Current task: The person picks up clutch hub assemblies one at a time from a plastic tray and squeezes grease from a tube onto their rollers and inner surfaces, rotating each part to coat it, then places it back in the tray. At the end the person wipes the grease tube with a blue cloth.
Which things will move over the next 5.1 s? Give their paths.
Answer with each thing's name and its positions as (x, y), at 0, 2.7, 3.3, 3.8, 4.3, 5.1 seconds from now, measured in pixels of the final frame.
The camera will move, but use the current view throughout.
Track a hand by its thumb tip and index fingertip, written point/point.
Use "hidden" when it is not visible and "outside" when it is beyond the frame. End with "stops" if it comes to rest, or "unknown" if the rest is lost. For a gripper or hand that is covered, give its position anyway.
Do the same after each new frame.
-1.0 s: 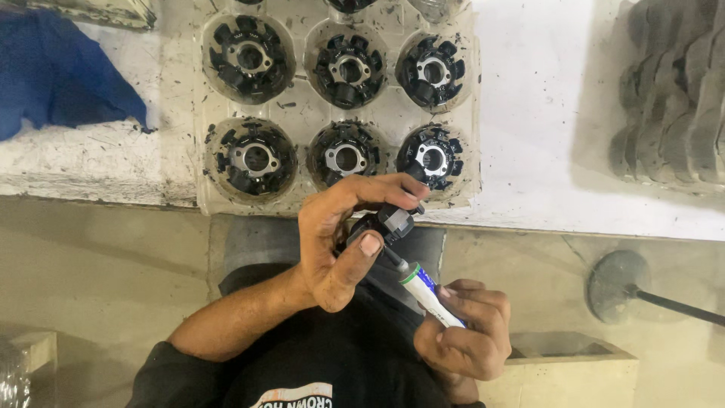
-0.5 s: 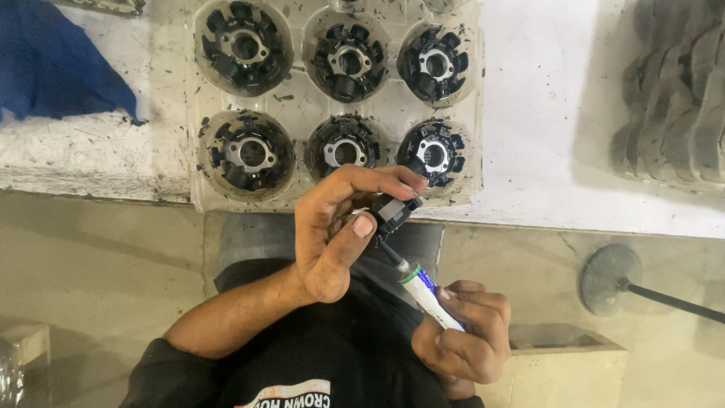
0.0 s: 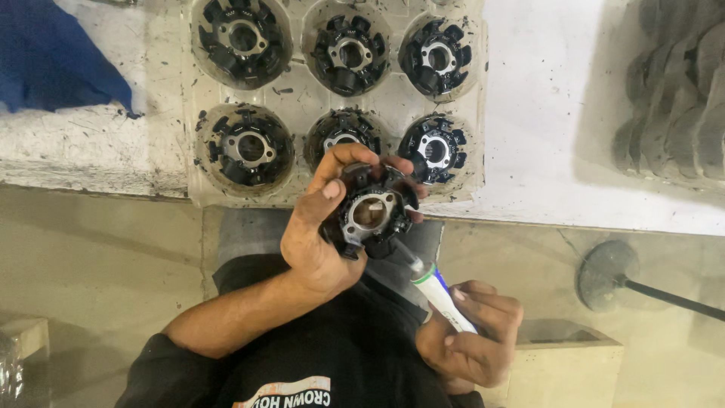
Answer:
white grease tube with nozzle: (437, 295) (472, 279) (437, 268) (432, 290) stops
black clutch hub assembly: (370, 213) hidden outside stops
black clutch hub assembly: hidden outside (359, 162) (377, 222) stops
left hand: (334, 185)/(373, 165) outside (322, 171)/(358, 108) (330, 233)/(393, 194) (343, 225)/(404, 196) (338, 200)/(397, 194)
right hand: (450, 294)/(456, 329) (470, 288)/(490, 309) (441, 270)/(469, 300) (446, 286)/(458, 322) (441, 290)/(453, 320) (445, 293)/(456, 328)

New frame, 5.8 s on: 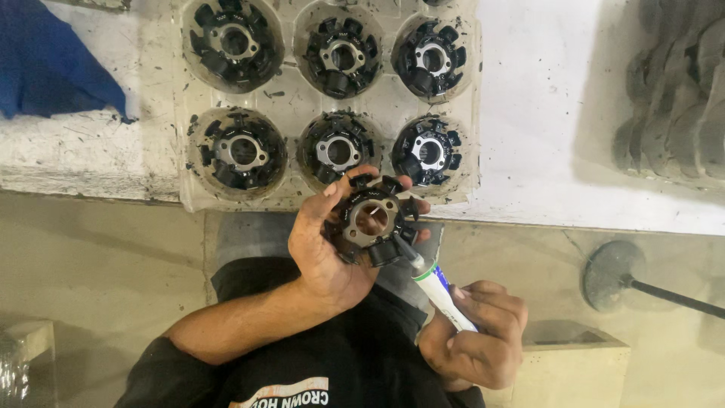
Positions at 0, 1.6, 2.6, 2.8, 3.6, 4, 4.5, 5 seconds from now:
white grease tube with nozzle: (438, 292) (487, 195) (483, 203) (494, 203) (404, 273) (405, 273) (406, 272) (418, 274)
black clutch hub assembly: hidden hidden hidden outside (332, 213) (343, 213) (339, 205) (338, 198)
right hand: (453, 287)/(460, 332) (489, 206)/(498, 231) (480, 212)/(487, 236) (488, 214)/(501, 237) (423, 275)/(445, 303) (428, 276)/(437, 309) (428, 280)/(439, 313) (431, 275)/(445, 313)

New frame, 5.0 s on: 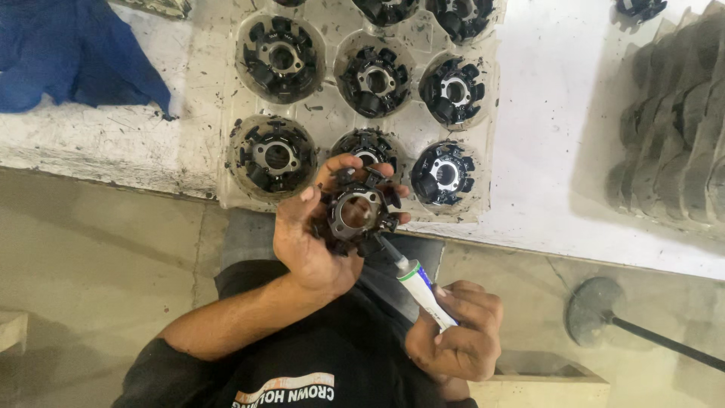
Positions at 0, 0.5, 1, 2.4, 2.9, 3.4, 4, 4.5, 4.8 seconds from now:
white grease tube with nozzle: (423, 290) (419, 284) (417, 284) (480, 244) (477, 246) (472, 233) (498, 257) (434, 303) (425, 301)
black clutch hub assembly: hidden hidden hidden hidden hidden hidden (354, 158) (383, 240) (388, 247)
right hand: (435, 292)/(446, 330) (435, 286)/(444, 324) (434, 287)/(441, 323) (477, 251)/(484, 274) (472, 250)/(480, 272) (469, 240)/(476, 263) (488, 262)/(502, 282) (447, 302)/(462, 339) (446, 304)/(451, 343)

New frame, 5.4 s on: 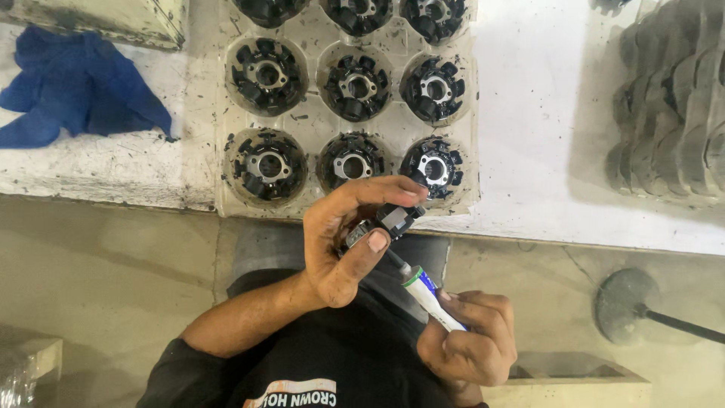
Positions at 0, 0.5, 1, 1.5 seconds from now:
left hand: (380, 234)/(403, 201) (376, 229)/(396, 202) (330, 202)/(367, 187) (328, 206)/(369, 184)

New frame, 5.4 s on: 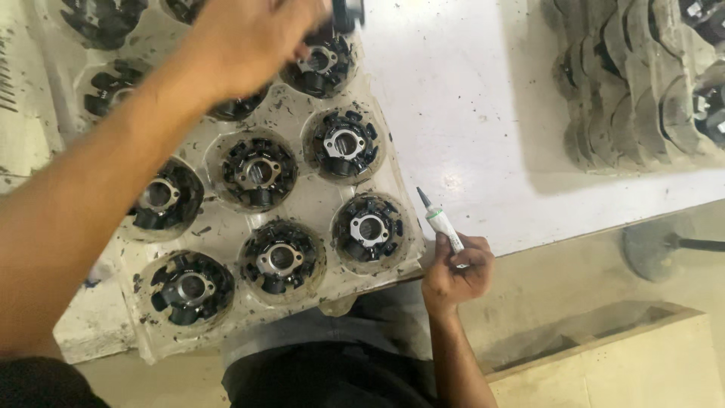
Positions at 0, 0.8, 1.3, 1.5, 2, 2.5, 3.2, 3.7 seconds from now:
white grease tube with nozzle: (443, 228) (404, 286) (403, 325) (404, 333) (403, 334) (403, 334) (409, 332) (409, 335)
black clutch hub assembly: (343, 11) (311, 268) (298, 306) (298, 309) (310, 293) (308, 299) (315, 283) (317, 280)
left hand: outside/(319, 15) (255, 254)/(324, 216) (270, 327)/(304, 270) (276, 334)/(311, 281) (294, 306)/(325, 264) (283, 297)/(318, 262) (262, 269)/(302, 236) (267, 262)/(308, 234)
right hand: (444, 236)/(458, 257) (407, 301)/(443, 301) (420, 319)/(446, 355) (419, 323)/(442, 360) (425, 329)/(439, 370) (423, 335)/(442, 373) (423, 323)/(444, 369) (422, 329)/(446, 371)

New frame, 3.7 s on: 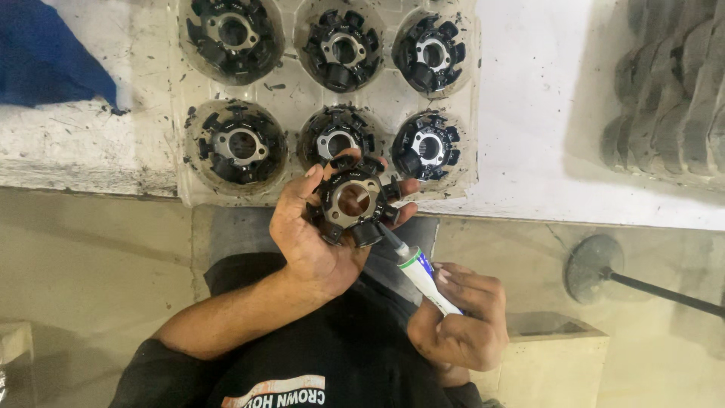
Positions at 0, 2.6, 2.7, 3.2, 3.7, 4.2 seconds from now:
white grease tube with nozzle: (423, 278) (456, 200) (458, 191) (406, 228) (297, 228) (55, 76)
right hand: (437, 275)/(451, 316) (453, 212)/(458, 234) (456, 202)/(463, 224) (416, 241)/(442, 245) (301, 269)/(321, 256) (428, 192)/(456, 183)

